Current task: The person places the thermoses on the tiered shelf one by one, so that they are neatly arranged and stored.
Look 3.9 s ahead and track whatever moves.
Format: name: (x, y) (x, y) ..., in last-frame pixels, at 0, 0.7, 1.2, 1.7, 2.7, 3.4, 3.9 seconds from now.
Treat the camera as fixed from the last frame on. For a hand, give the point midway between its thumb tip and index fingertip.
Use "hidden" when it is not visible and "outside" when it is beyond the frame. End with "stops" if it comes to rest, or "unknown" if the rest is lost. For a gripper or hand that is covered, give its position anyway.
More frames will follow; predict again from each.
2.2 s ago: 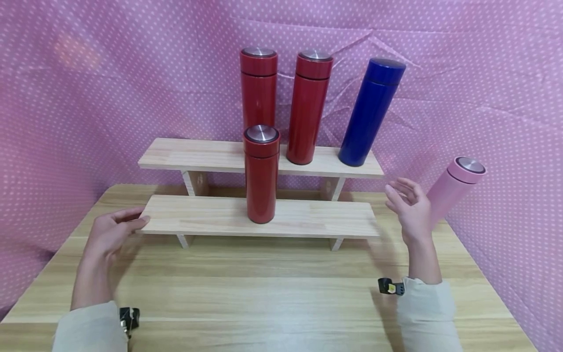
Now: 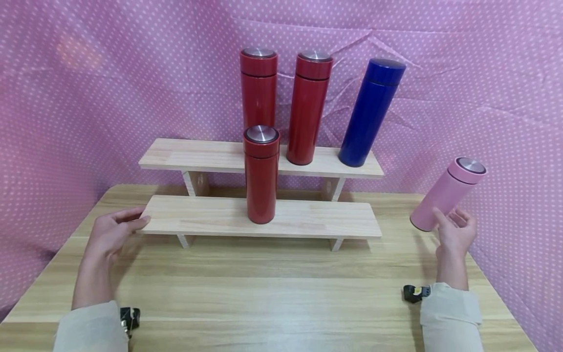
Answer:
pink thermos: (447, 195) (447, 195) (447, 195) (446, 194) (444, 194) (446, 183) (440, 178)
right hand: (439, 208) (434, 207) (431, 206) (429, 206) (429, 205) (427, 196) (421, 193)

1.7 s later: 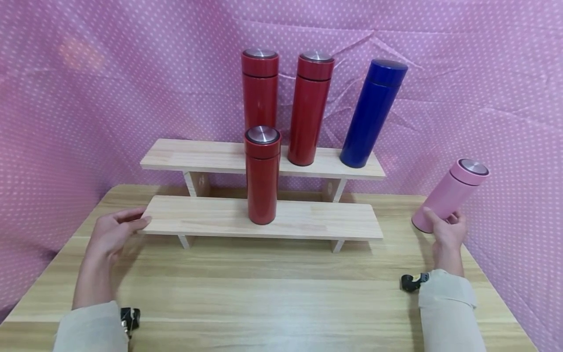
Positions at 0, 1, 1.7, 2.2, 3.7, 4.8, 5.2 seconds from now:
pink thermos: (449, 196) (447, 196) (448, 184) (443, 180) (413, 164) (379, 165) (367, 169)
right hand: (431, 207) (431, 207) (429, 197) (423, 194) (390, 182) (361, 184) (352, 186)

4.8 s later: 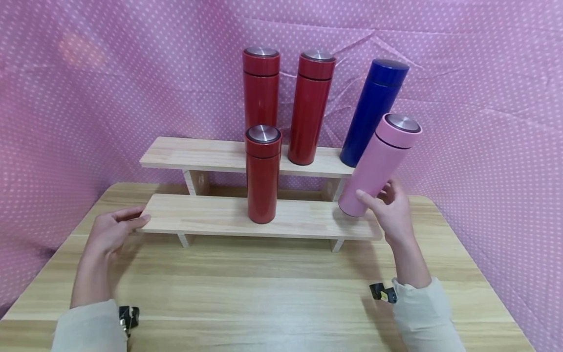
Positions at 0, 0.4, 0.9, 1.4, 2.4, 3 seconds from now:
pink thermos: (379, 165) (367, 169) (354, 170) (342, 175) (332, 179) (334, 180)
right hand: (360, 184) (352, 185) (340, 188) (331, 191) (324, 194) (325, 194)

